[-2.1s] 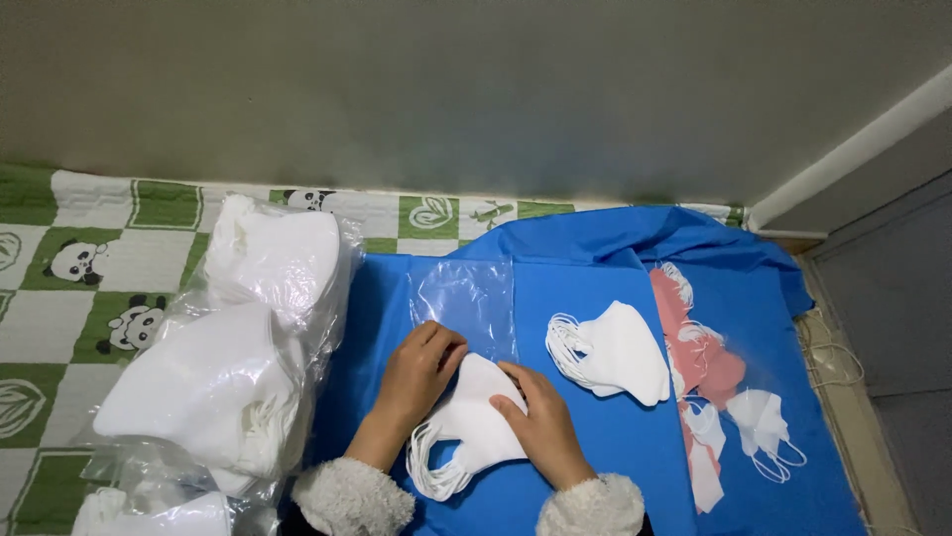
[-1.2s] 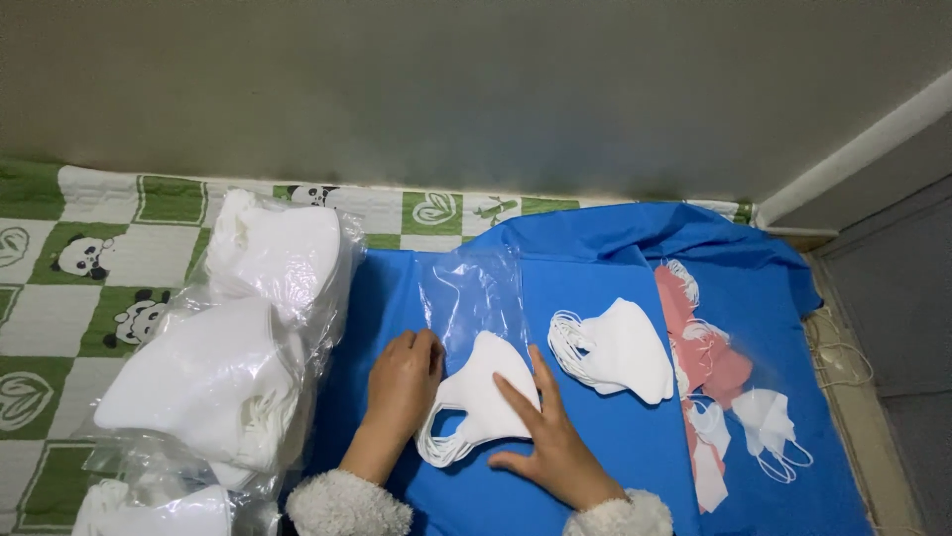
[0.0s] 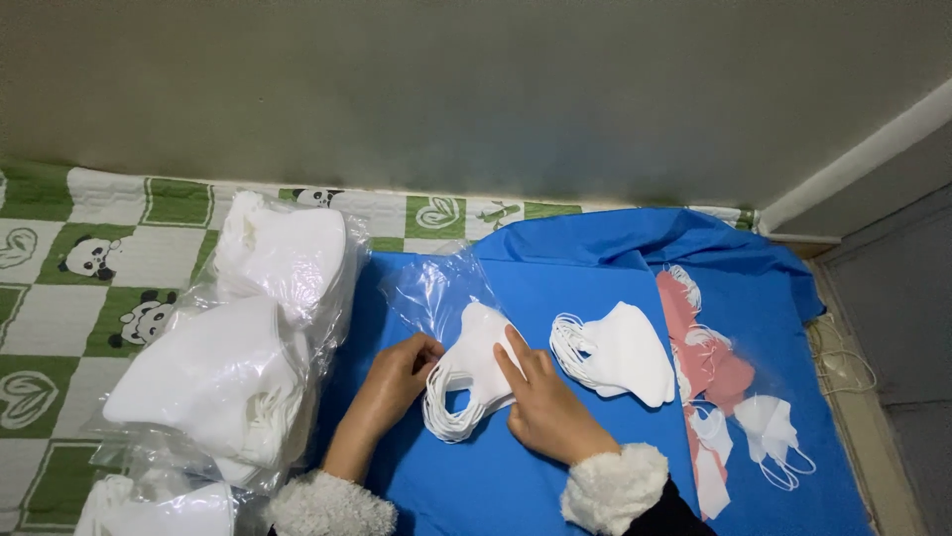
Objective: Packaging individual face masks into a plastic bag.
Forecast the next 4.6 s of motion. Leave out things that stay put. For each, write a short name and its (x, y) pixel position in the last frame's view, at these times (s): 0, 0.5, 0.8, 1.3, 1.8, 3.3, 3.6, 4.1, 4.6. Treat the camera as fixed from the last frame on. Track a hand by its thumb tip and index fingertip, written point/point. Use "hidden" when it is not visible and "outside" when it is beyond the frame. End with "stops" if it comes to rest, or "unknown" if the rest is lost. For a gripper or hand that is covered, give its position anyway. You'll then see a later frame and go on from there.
stack of white face masks: (482, 357) (479, 362) (468, 359) (471, 341) (508, 405) (500, 373) stops
clear plastic bag: (443, 301) (451, 296) (445, 296) (445, 293) (489, 336) (472, 321) (473, 318) stops
left hand: (440, 369)/(442, 362) (432, 365)/(432, 355) (429, 359)/(425, 348) (422, 347)/(423, 338) (458, 408)/(456, 393) (451, 404)/(457, 398) (440, 394)/(447, 372) (461, 390)/(471, 362) (472, 383)/(474, 366)
right hand: (515, 409)/(496, 347) (498, 391)/(491, 362) (492, 382)/(481, 352) (499, 347)/(498, 316) (535, 429)/(532, 396) (516, 431)/(491, 383) (513, 429)/(491, 381) (512, 428)/(491, 384) (533, 418)/(527, 381)

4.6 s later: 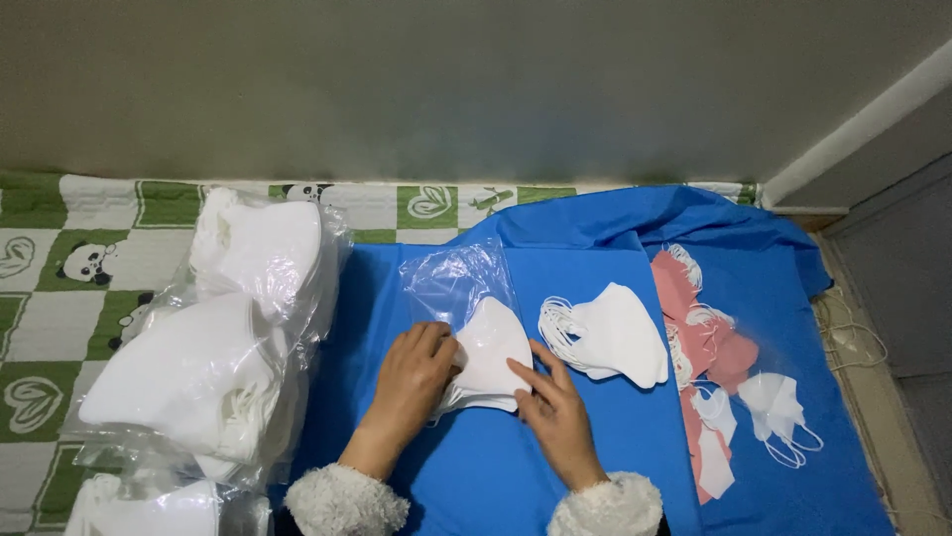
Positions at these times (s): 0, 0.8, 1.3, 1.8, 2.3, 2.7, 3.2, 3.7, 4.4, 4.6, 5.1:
stack of white face masks: (488, 354) (490, 349) (486, 349) (494, 346) (494, 336) (497, 341) (494, 333) (489, 339) (494, 331) stops
clear plastic bag: (461, 298) (456, 296) (464, 300) (462, 300) (461, 300) (459, 301) (466, 307) (467, 312) stops
left hand: (454, 367)/(454, 349) (454, 361)/(455, 352) (446, 353)/(448, 346) (483, 405)/(494, 344) (476, 369)/(480, 349) (483, 381)/(494, 356) (489, 374)/(500, 354) (451, 397)/(451, 364) (456, 391)/(457, 354) (462, 399)/(459, 360) (464, 400)/(465, 382)
right hand: (517, 399)/(510, 363) (536, 353)/(513, 350) (530, 363)/(520, 377) (532, 357)/(521, 370) (525, 384)/(525, 381) (463, 435)/(465, 397) (455, 437)/(463, 396) (453, 438)/(455, 396) (457, 445)/(459, 412) (455, 441)/(457, 407) (450, 447)/(456, 404)

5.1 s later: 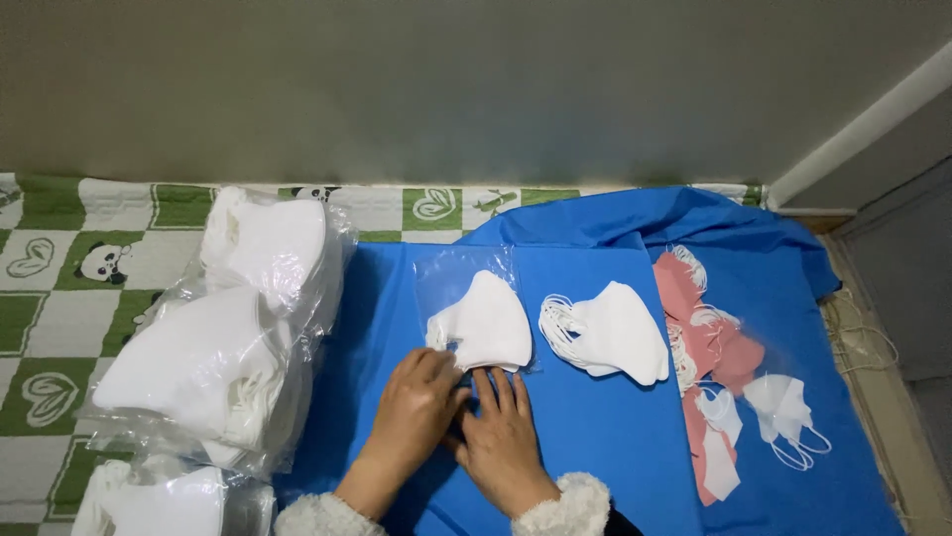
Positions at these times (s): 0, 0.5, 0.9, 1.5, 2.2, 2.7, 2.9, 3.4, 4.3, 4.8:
stack of white face masks: (488, 323) (484, 310) (480, 298) (492, 324) (485, 327) (486, 321) (486, 323) (484, 325) (486, 344) (470, 326)
clear plastic bag: (472, 308) (469, 305) (471, 304) (488, 333) (483, 336) (485, 332) (486, 332) (484, 335) (479, 353) (462, 335)
left hand: (461, 392)/(461, 374) (467, 355)/(466, 347) (453, 363)/(445, 319) (440, 376)/(432, 351) (427, 380)/(422, 354) (453, 369)/(451, 346) (447, 378)/(450, 348) (442, 356)/(440, 342) (438, 386)/(435, 378) (427, 383)/(424, 371)
right hand: (448, 438)/(454, 397) (441, 437)/(448, 401) (445, 437)/(451, 401) (458, 460)/(456, 415) (505, 372)/(496, 342) (510, 373)/(492, 336) (506, 367)/(497, 341) (504, 374)/(491, 352) (453, 430)/(440, 397) (446, 408)/(440, 381)

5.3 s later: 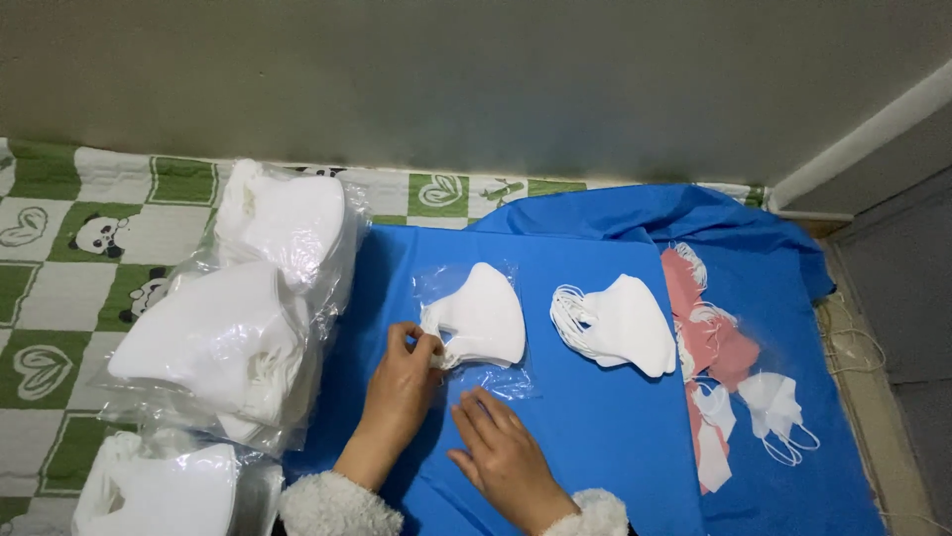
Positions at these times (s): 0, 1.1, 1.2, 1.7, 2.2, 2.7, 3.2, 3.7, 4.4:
stack of white face masks: (480, 317) (492, 322) (496, 323) (496, 320) (494, 320) (490, 320) (487, 321) (495, 329) (516, 286)
clear plastic bag: (473, 328) (483, 333) (485, 333) (487, 333) (483, 330) (483, 326) (480, 321) (488, 328) (515, 281)
left hand: (431, 375)/(436, 350) (448, 362)/(449, 342) (452, 370)/(456, 344) (446, 363)/(447, 357) (456, 393)/(470, 366) (456, 390)/(456, 382) (447, 350)/(434, 352) (452, 366)/(436, 333) (433, 340)/(438, 318)
right hand: (451, 452)/(454, 409) (479, 453)/(468, 421) (487, 434)/(486, 401) (518, 372)/(503, 340) (559, 419)/(529, 383) (535, 382)/(533, 377) (529, 358)/(530, 359) (531, 369)/(535, 369) (566, 358)/(559, 340)

